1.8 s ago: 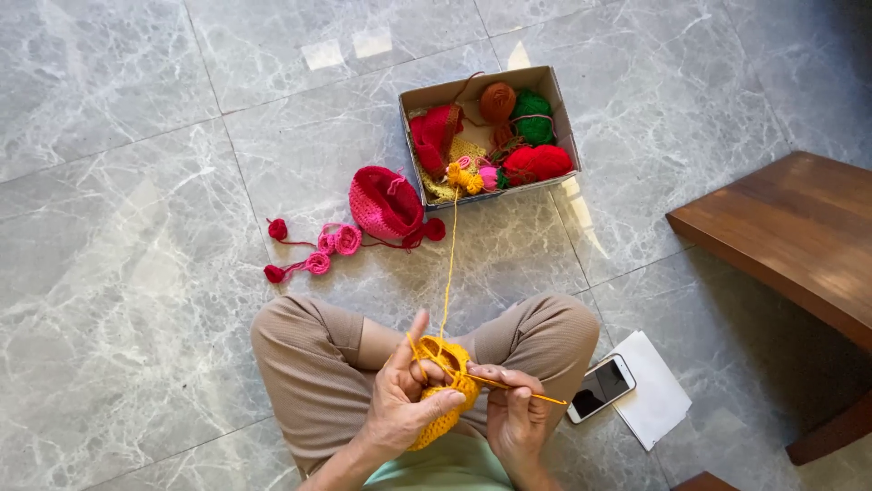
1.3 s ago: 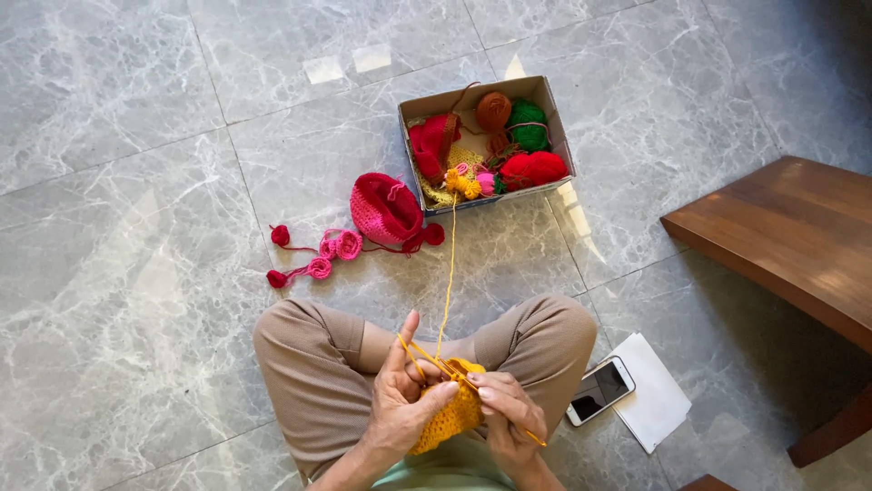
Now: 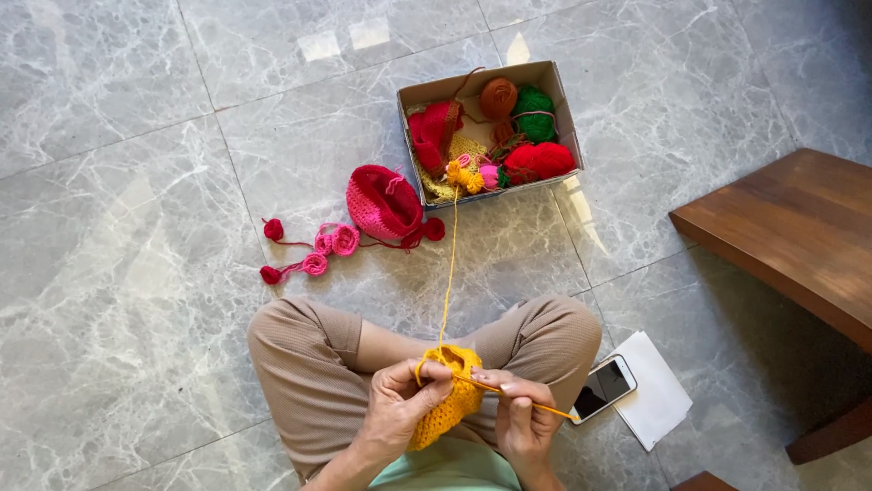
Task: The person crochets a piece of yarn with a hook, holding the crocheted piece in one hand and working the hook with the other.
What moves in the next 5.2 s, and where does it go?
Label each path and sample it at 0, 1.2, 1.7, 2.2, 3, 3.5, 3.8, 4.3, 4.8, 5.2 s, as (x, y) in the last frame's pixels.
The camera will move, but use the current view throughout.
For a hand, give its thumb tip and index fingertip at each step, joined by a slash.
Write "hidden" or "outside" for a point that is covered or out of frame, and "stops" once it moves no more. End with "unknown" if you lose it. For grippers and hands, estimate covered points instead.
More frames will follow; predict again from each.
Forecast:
yellow crocheted piece: (444, 396) (449, 402) (450, 407) (450, 404) (457, 390) (446, 407) (460, 385) (465, 384) (473, 384) (475, 384)
orange crochet hook: (515, 397) (527, 389) (527, 389) (520, 399) (536, 419) (530, 412) (526, 409) (517, 410) (518, 414) (521, 417)
left hand: (446, 390)/(448, 378) (448, 402)/(451, 386) (450, 408)/(451, 389) (450, 403)/(454, 385) (413, 342)/(417, 330) (390, 387)/(395, 356) (452, 389)/(408, 317) (463, 385)/(449, 338) (451, 380)/(448, 340) (452, 379)/(450, 343)
right hand: (522, 405)/(506, 391) (535, 390)/(519, 384) (535, 391)/(519, 384) (520, 399)/(506, 394) (522, 415)/(513, 395) (521, 413)/(508, 397) (515, 411)/(505, 393) (505, 415)/(496, 392) (510, 422)/(502, 401) (519, 430)/(509, 404)

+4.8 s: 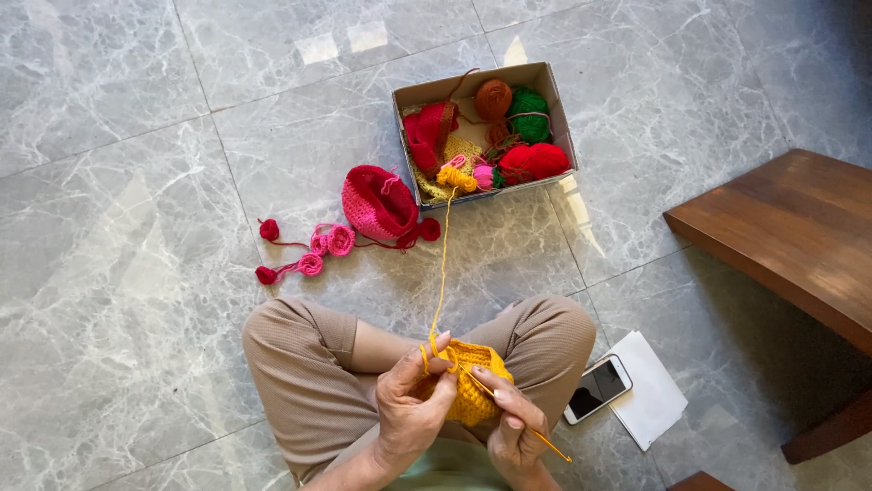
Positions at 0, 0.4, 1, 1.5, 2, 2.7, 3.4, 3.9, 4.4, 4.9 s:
yellow crocheted piece: (471, 383) (473, 383) (464, 383) (453, 401) (451, 417) (450, 410) (448, 403) stops
orange crochet hook: (516, 413) (520, 416) (517, 419) (537, 422) (539, 424) (517, 388) (506, 373) (519, 387) (517, 423) (517, 408)
left hand: (449, 380)/(446, 340) (450, 378)/(448, 342) (432, 361)/(375, 295) (366, 367)/(389, 347) (406, 379)/(408, 389) (457, 409)/(448, 315) (452, 405)/(454, 324) (432, 405)/(451, 344) (456, 408)/(456, 344) (454, 399)/(425, 303)
right hand: (509, 421)/(500, 400) (517, 429)/(507, 403) (498, 413)/(500, 401) (537, 432)/(526, 411) (536, 430)/(524, 414) (526, 392)/(512, 381) (525, 374)/(506, 363) (524, 385)/(510, 385) (505, 424)/(499, 403) (512, 415)/(500, 400)

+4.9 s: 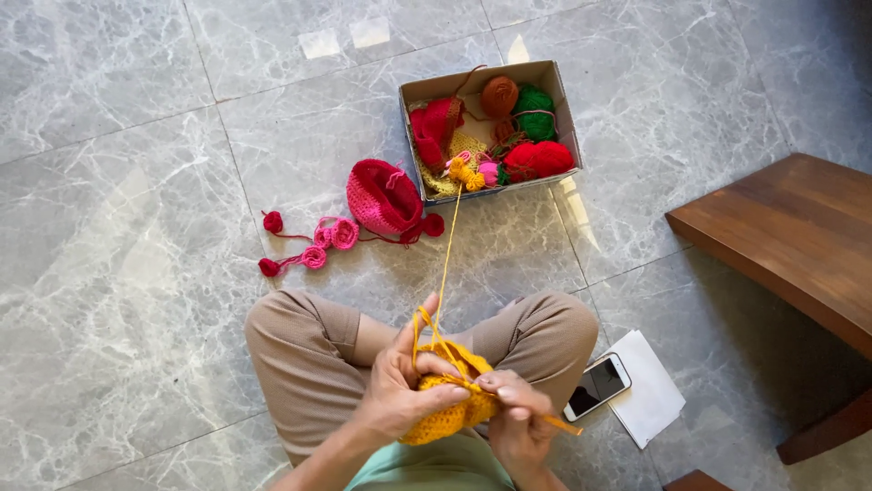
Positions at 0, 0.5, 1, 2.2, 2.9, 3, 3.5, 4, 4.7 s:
orange crochet hook: (522, 406) (525, 409) (527, 385) (518, 382) (516, 385) (510, 377) (516, 378) (521, 386) (506, 378)
left hand: (459, 396)/(430, 300) (462, 405)/(434, 301) (453, 390)/(439, 303) (442, 405)/(460, 340) (435, 407)/(467, 345) (438, 402)/(463, 340) (468, 393)/(454, 314) (446, 413)/(468, 333) (467, 402)/(459, 314)
right hand: (517, 413)/(505, 398) (518, 420)/(508, 400) (547, 389)/(529, 380) (538, 380)/(517, 380) (535, 380)/(514, 383) (529, 370)/(511, 375) (525, 382)/(505, 371) (533, 389)/(513, 383) (510, 381)/(491, 374)

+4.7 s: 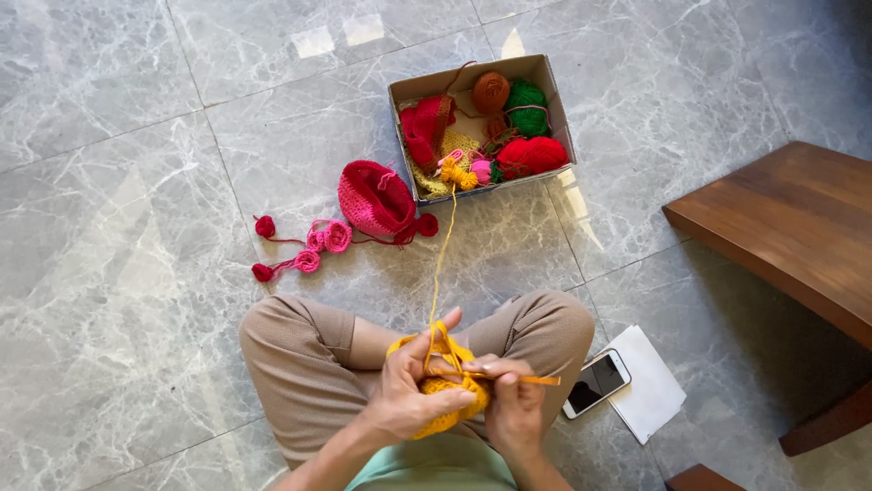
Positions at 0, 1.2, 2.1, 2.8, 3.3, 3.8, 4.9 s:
yellow crocheted piece: (444, 386) (454, 383) (447, 397) (433, 401) (455, 389) (433, 406) (441, 429)
orange crochet hook: (503, 378) (503, 418) (505, 410) (521, 390) (501, 404) (526, 399) (522, 399)
left hand: (464, 403)/(455, 315) (440, 385)/(445, 336) (464, 397)/(422, 302) (436, 391)/(436, 312) (466, 398)/(435, 315) (436, 402)/(450, 337) (429, 416)/(471, 352)
right hand: (507, 381)/(488, 374) (481, 405)/(482, 395) (488, 412)/(489, 401) (533, 394)/(520, 387) (472, 389)/(474, 376) (534, 408)/(517, 392) (540, 404)/(516, 398)

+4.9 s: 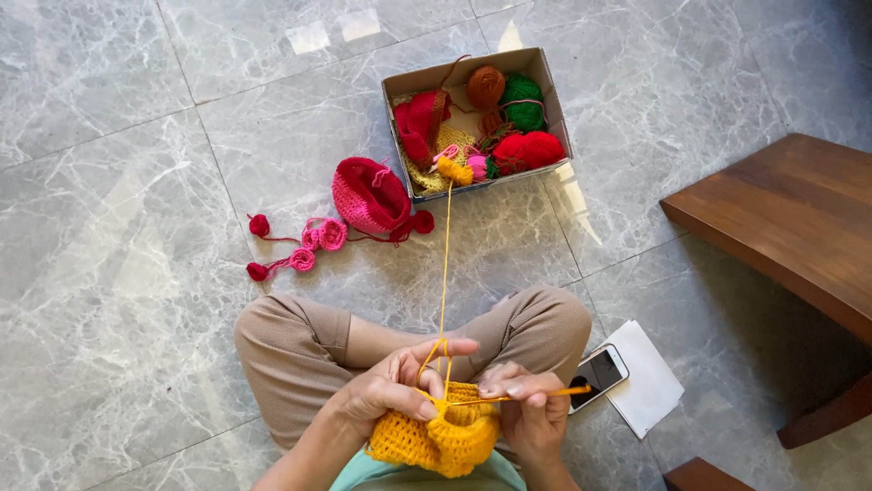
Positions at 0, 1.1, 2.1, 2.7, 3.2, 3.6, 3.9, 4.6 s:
yellow crocheted piece: (439, 427) (440, 408) (438, 396) (445, 383) (427, 390) (447, 387) (454, 389) (424, 403)
orange crochet hook: (519, 396) (508, 367) (516, 376) (497, 396) (516, 385) (500, 399) (500, 405) (514, 404)
left hand: (426, 413)/(468, 349) (436, 398)/(453, 351) (441, 388)/(420, 365) (452, 392)/(432, 302) (427, 386)/(436, 318) (458, 392)/(427, 305) (466, 396)/(440, 315) (426, 400)/(443, 330)
right hand: (538, 401)/(514, 395) (528, 363)/(510, 364) (534, 379)/(514, 373) (471, 405)/(474, 391) (534, 388)/(517, 381) (488, 402)/(485, 392) (473, 397)/(475, 387) (521, 414)/(506, 399)

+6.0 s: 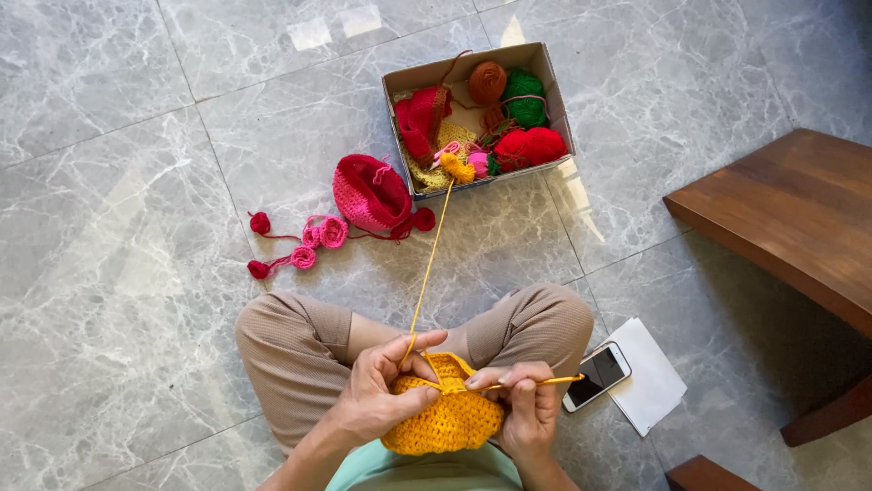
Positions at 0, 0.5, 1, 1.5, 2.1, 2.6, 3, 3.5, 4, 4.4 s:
yellow crocheted piece: (444, 409) (452, 376) (439, 385) (447, 385) (432, 390) (447, 383) (434, 397) (438, 401) (450, 389) (446, 407)
orange crochet hook: (519, 383) (485, 429) (516, 396) (491, 403) (516, 391) (496, 404) (524, 392) (511, 385) (515, 408) (525, 381)
left hand: (430, 399)/(443, 337) (440, 382)/(434, 319) (435, 393)/(449, 355) (458, 389)/(430, 304) (435, 388)/(439, 328) (466, 392)/(446, 319) (435, 391)/(444, 320) (444, 389)/(456, 334) (454, 396)/(456, 328) (439, 392)/(451, 340)
right hand: (526, 385)/(509, 381) (461, 417)/(468, 403) (539, 400)/(524, 393) (470, 392)/(472, 383) (528, 397)/(520, 387) (467, 384)/(472, 376) (524, 398)/(511, 384) (520, 390)/(500, 382) (496, 388)/(500, 390) (534, 384)/(519, 380)

